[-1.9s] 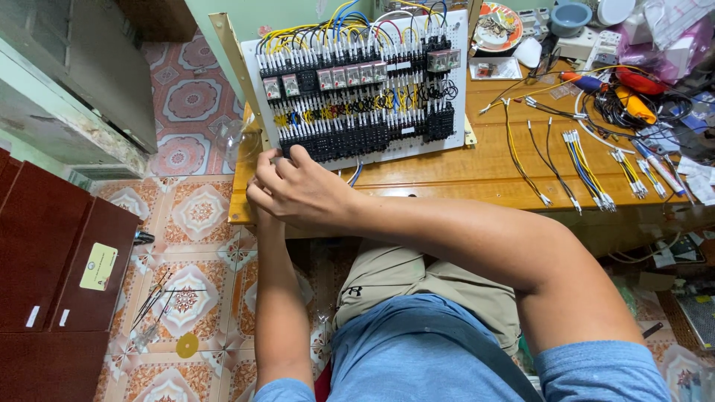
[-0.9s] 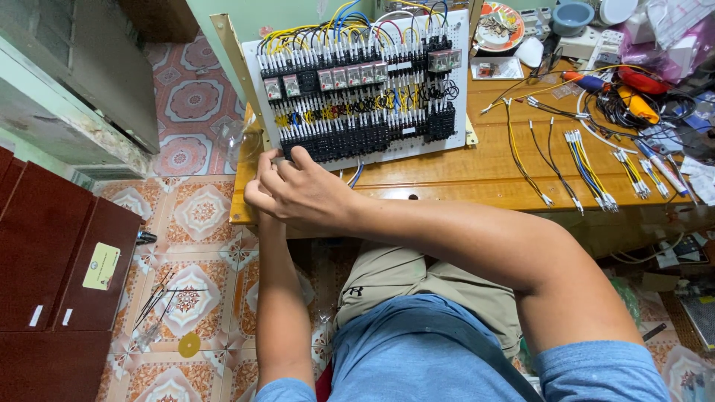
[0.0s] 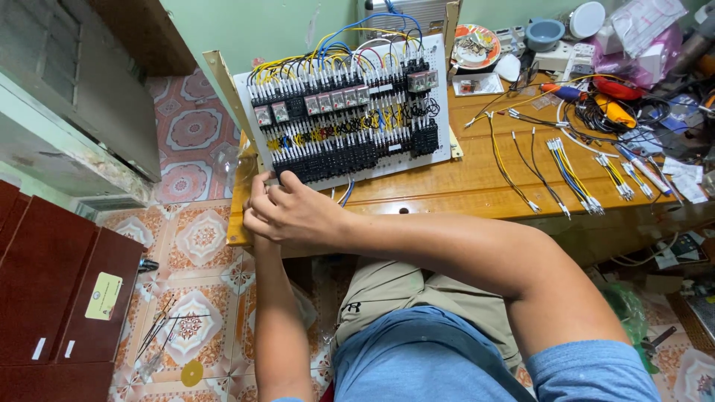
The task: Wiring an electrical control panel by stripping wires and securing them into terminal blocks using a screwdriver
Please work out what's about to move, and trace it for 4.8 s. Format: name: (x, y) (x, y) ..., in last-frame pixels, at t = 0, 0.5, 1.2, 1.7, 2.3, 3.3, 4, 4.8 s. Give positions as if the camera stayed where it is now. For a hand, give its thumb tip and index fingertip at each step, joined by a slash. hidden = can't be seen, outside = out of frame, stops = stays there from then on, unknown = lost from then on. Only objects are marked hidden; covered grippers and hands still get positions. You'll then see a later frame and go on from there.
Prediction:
orange and blue screwdriver: hidden (346, 204) (447, 199) (439, 206) (442, 200) (461, 186) (462, 189) (468, 192)
short yellow wire: hidden (302, 206) (435, 185) (436, 190) (429, 189) (424, 196) stops
left hand: (268, 197)/(263, 179) (282, 199)/(267, 182) (412, 200)/(395, 194) (410, 205)/(410, 206) (416, 200)/(416, 198) (411, 199)/(411, 201) (410, 203)/(408, 203) (400, 194)/(400, 195)
right hand: (269, 212)/(257, 205) (325, 214)/(331, 205) (424, 196)/(421, 190) (413, 199)/(417, 195) (415, 193)/(418, 191) (436, 174)/(443, 174) (435, 181)/(441, 177) (443, 181)/(448, 179)

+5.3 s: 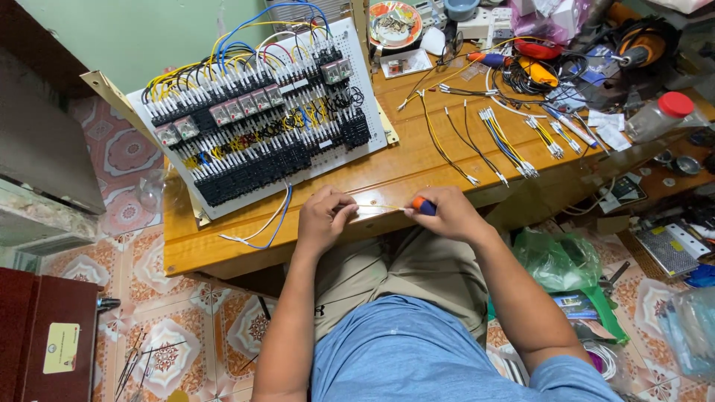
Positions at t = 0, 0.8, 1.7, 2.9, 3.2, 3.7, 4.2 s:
orange and blue screwdriver: (423, 207) (558, 181) (562, 160) (561, 156) (565, 157) (541, 142) (541, 136)
short yellow wire: (380, 208) (515, 149) (525, 145) (521, 137) (519, 137) (515, 132) (514, 132)
right hand: (411, 213)/(410, 212) (528, 186)/(531, 185) (545, 164)/(551, 167) (545, 161)/(551, 165) (547, 160)/(554, 164) (526, 148)/(540, 149) (531, 148)/(543, 147)

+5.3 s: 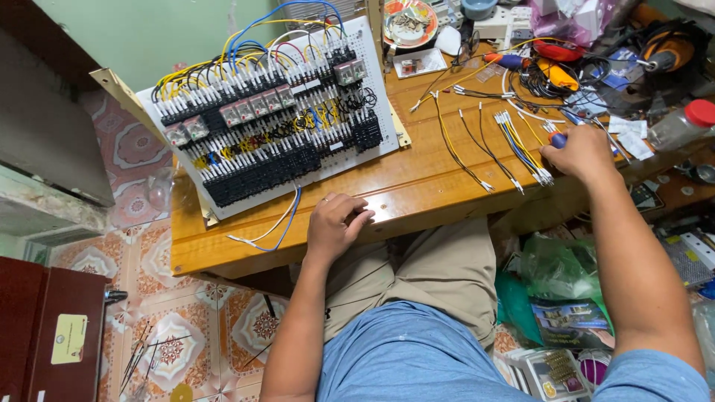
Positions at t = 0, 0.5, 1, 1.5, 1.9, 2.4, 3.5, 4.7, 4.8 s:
orange and blue screwdriver: (559, 141) (551, 138) (333, 200) (304, 196) (278, 212) hidden hidden hidden hidden
blue wire: (286, 229) (286, 229) (285, 206) (285, 202) hidden hidden hidden hidden hidden
white wire: (277, 224) (277, 224) (286, 210) (241, 240) stops
left hand: (373, 212)/(365, 207) (348, 201)/(346, 196) (296, 195)/(290, 193) (291, 193)/(290, 192) (288, 200)/(291, 198) (290, 203)/(287, 206) stops
right hand: (540, 149)/(559, 152) (526, 143)/(530, 127) (331, 213)/(333, 198) (300, 206)/(298, 193) (293, 221)/(280, 218) (273, 217)/(265, 215) (291, 206)/(277, 203) (293, 208)/(284, 202) (290, 208)/(276, 202)

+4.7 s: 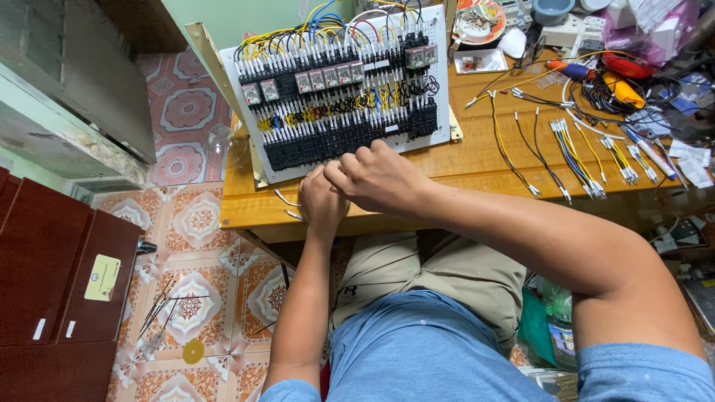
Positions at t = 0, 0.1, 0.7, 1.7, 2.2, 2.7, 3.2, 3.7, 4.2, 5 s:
right hand: (350, 180)/(344, 172) (349, 179)/(338, 171) (342, 185)/(339, 178) (355, 167)/(367, 163) (362, 175)/(358, 169) (352, 180)/(344, 172) (345, 183)/(341, 184) (347, 183)/(344, 175) stops

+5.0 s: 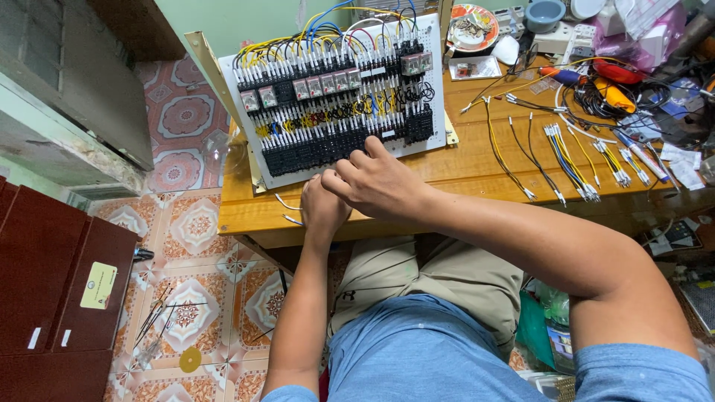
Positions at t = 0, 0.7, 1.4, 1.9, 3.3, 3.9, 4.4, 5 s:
orange and blue screwdriver: hidden hidden (414, 191) (412, 203) (450, 191) (451, 192) (453, 194) (446, 190)
blue wire: hidden hidden (344, 190) (380, 192) (387, 177) stops
white wire: (290, 207) (290, 206) (289, 206) (319, 209) (366, 176) stops
left hand: (341, 193)/(338, 186) (343, 188)/(341, 187) (354, 186)/(353, 180) (379, 194)/(383, 190) (373, 188)/(372, 183) (367, 186)/(366, 181) (366, 186)/(358, 186) (362, 183)/(361, 182)
right hand: (342, 188)/(337, 177) (347, 183)/(339, 177) (392, 163)/(387, 162) (384, 183)/(385, 180) (435, 152)/(433, 148) (438, 153)/(438, 149) (439, 160)/(438, 155) (429, 153)/(429, 149)

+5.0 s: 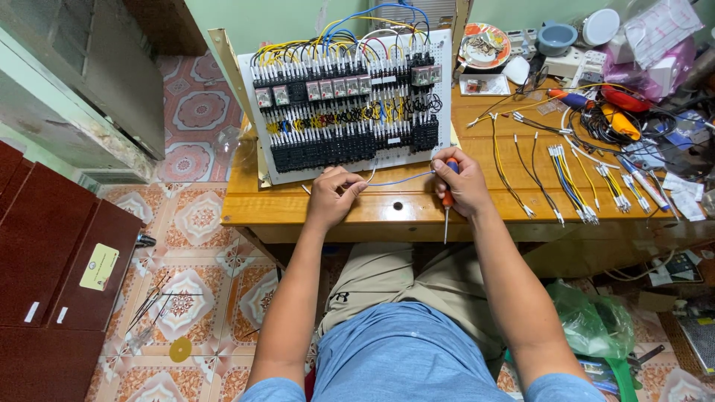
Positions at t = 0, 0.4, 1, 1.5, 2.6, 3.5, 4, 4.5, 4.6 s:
orange and blue screwdriver: (448, 198) (453, 208) (462, 213) (462, 214) stops
blue wire: (388, 183) (383, 181) (387, 191) (388, 184) (395, 196) (404, 198) (412, 195) stops
left hand: (365, 183)/(364, 183) (361, 178)/(359, 183) (379, 193)/(370, 198) (372, 186)/(365, 191) (389, 198)/(381, 193) (400, 203)/(392, 201) (411, 199)/(405, 198) stops
right hand: (434, 160)/(434, 156) (422, 184)/(424, 180) (431, 186)/(437, 182) (433, 186)/(438, 183) (431, 202)/(435, 193) (430, 203)/(432, 193) (429, 203)/(431, 193) (428, 197)/(430, 189) (427, 196)/(430, 189)

